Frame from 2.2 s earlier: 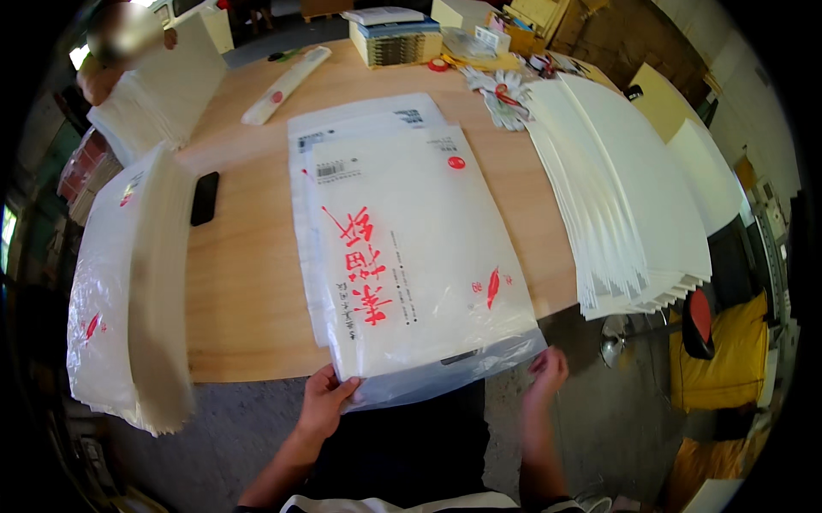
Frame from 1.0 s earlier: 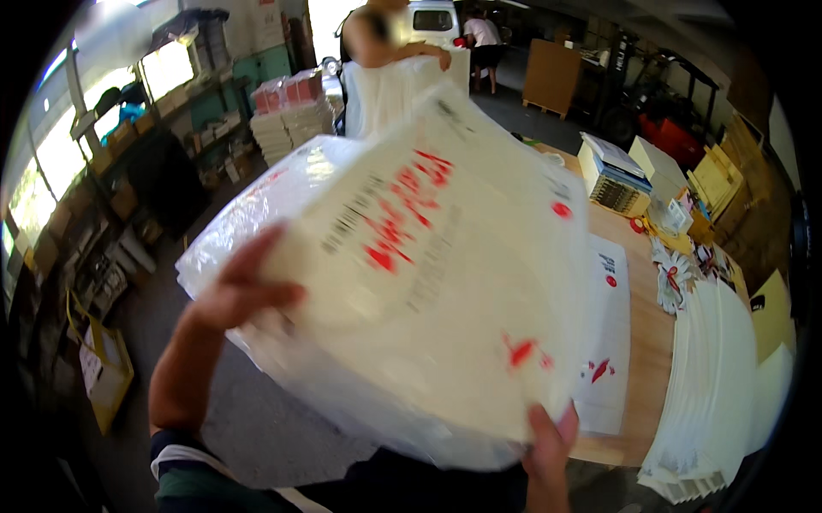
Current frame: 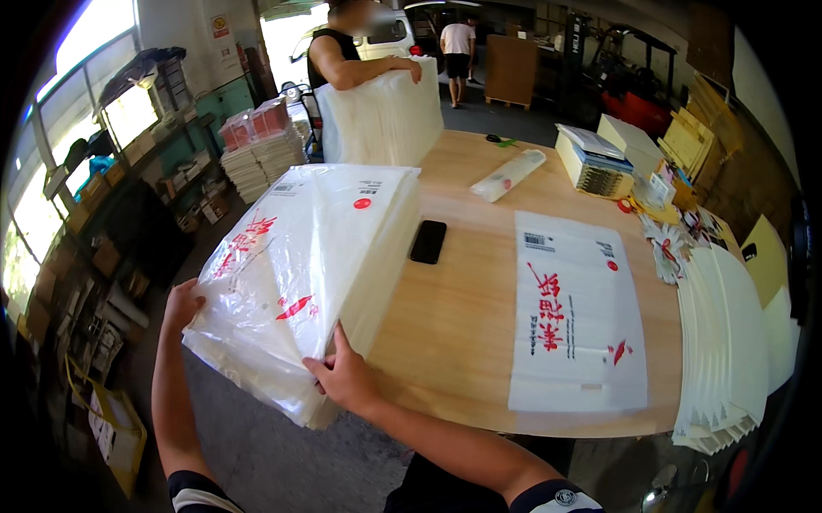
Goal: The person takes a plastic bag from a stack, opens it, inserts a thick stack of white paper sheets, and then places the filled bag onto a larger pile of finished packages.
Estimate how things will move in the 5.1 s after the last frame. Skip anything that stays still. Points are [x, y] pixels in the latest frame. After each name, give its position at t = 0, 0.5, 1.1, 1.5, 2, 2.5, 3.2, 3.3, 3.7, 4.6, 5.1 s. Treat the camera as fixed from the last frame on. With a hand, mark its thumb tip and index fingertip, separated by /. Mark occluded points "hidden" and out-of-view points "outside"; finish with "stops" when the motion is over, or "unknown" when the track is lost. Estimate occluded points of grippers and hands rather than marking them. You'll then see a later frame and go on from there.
printed plastic bag filled with paper: [298, 256] [312, 247] [399, 247] stops
clear plastic bag with red lettering: [578, 312] [578, 312] [589, 305] [595, 309] [597, 307] [600, 305] [599, 322] [591, 326] [608, 334] [595, 256] [602, 280]
left hand: [202, 300]/[198, 279] [204, 289]/[205, 274] [546, 394]/[550, 368] [569, 387]/[569, 367] [583, 367]/[576, 361] [606, 378]/[593, 365] [581, 339]/[589, 312] [571, 350]/[582, 327] [576, 330]/[581, 320] [533, 217]/[530, 196] [557, 273]/[552, 265]
right hand: [306, 360]/[340, 324] [303, 340]/[342, 304] [590, 400]/[603, 378] [609, 383]/[616, 364] [634, 365]/[637, 364] [611, 366]/[605, 364] [638, 372]/[644, 367] [629, 380]/[637, 379] [654, 358]/[657, 358] [672, 281]/[675, 270] [664, 314]/[668, 303]

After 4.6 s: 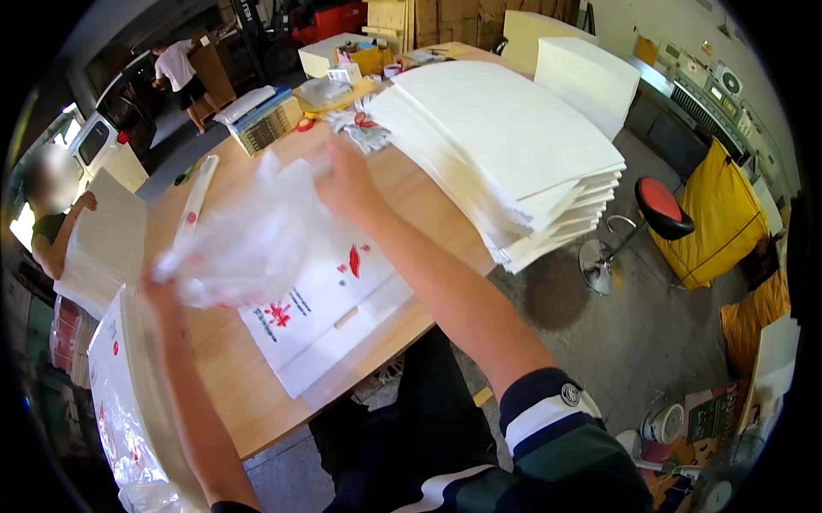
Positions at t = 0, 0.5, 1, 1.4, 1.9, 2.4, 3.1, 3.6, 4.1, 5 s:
clear plastic bag with red lettering: [250, 237] [283, 244] [317, 277] [309, 257] [348, 275] [281, 246] [293, 257] stops
stack of white paper sheets: [507, 126] [507, 126] [507, 126] [507, 126] [507, 126] [507, 126] [512, 133] [500, 235] [478, 271] [490, 229]
left hand: [160, 283]/[147, 268] [203, 313]/[195, 310] [263, 365]/[252, 348] [210, 298]/[191, 288] [278, 269]/[277, 254] [234, 253]/[234, 239] [314, 315]/[301, 284] [413, 270]/[436, 258] [382, 323]/[386, 291] [475, 395]/[452, 347]
right hand: [324, 191]/[321, 175] [349, 230]/[350, 211] [374, 320]/[373, 300] [376, 300]/[377, 294] [394, 321]/[396, 306] [392, 306]/[403, 280] [528, 219]/[529, 211] [445, 392]/[443, 384] [585, 255]/[574, 255] [472, 378]/[474, 347]

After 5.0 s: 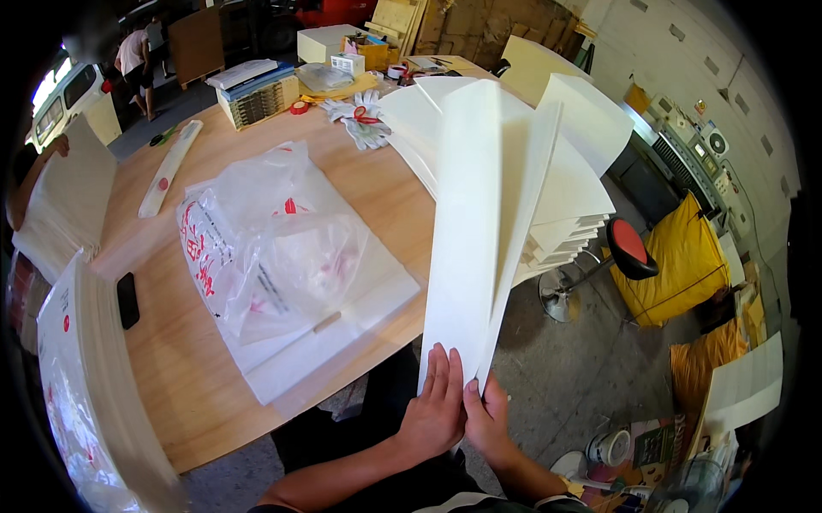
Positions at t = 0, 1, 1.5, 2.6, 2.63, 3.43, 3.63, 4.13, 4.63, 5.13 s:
clear plastic bag with red lettering: [272, 244] [272, 244] [270, 237] [362, 193] [368, 191] [318, 270] [327, 289] [346, 298] [345, 297] [346, 289]
stack of white paper sheets: [478, 244] [490, 245] [390, 333] [360, 268] [367, 265] [304, 303] [317, 314] [342, 312] [342, 315] [338, 310]
left hand: [465, 402]/[450, 353] [436, 408]/[412, 352] [226, 306]/[213, 294] [309, 400]/[289, 374] [309, 399]/[294, 373] [295, 424]/[295, 410] [294, 429]/[295, 415] [346, 455]/[350, 444] [366, 405]/[371, 380] [274, 417]/[272, 401]
right hand: [467, 385]/[468, 355] [505, 387]/[508, 374] [476, 413]/[478, 395] [396, 289]/[392, 270] [401, 287]/[397, 268] [389, 295]/[373, 282] [430, 308]/[396, 296] [401, 394]/[399, 372] [396, 405]/[396, 378] [404, 392]/[393, 372]

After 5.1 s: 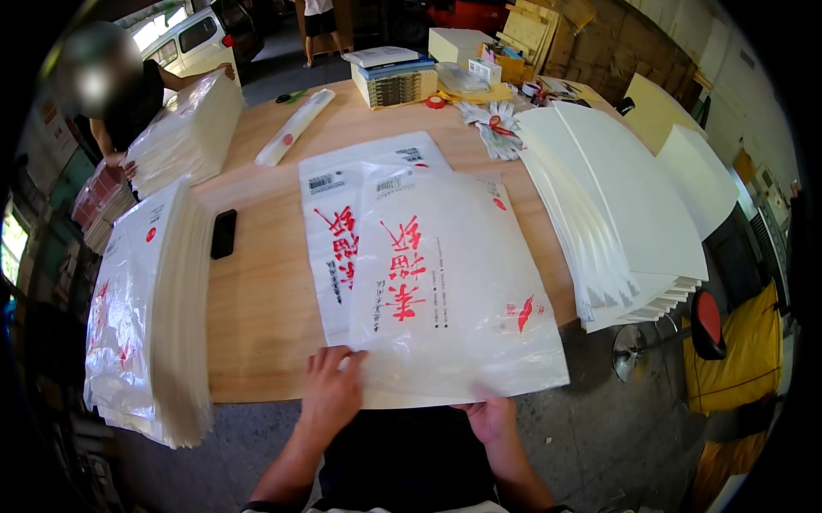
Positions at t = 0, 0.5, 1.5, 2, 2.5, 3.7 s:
clear plastic bag with red lettering: [450, 282] [446, 278] [452, 290] [440, 296] [427, 289] [98, 322]
stack of white paper sheets: [450, 292] [446, 284] [452, 285] [441, 286] [427, 281] [92, 311]
left hand: [356, 370]/[361, 355] [348, 393]/[340, 387] [367, 403]/[362, 402] [340, 388]/[347, 378] [379, 378]/[371, 356] [72, 384]/[60, 355]
right hand: [480, 384]/[475, 364] [481, 376]/[482, 353] [479, 364]/[477, 350] [485, 368]/[480, 361] [534, 333]/[527, 340] [143, 381]/[142, 363]

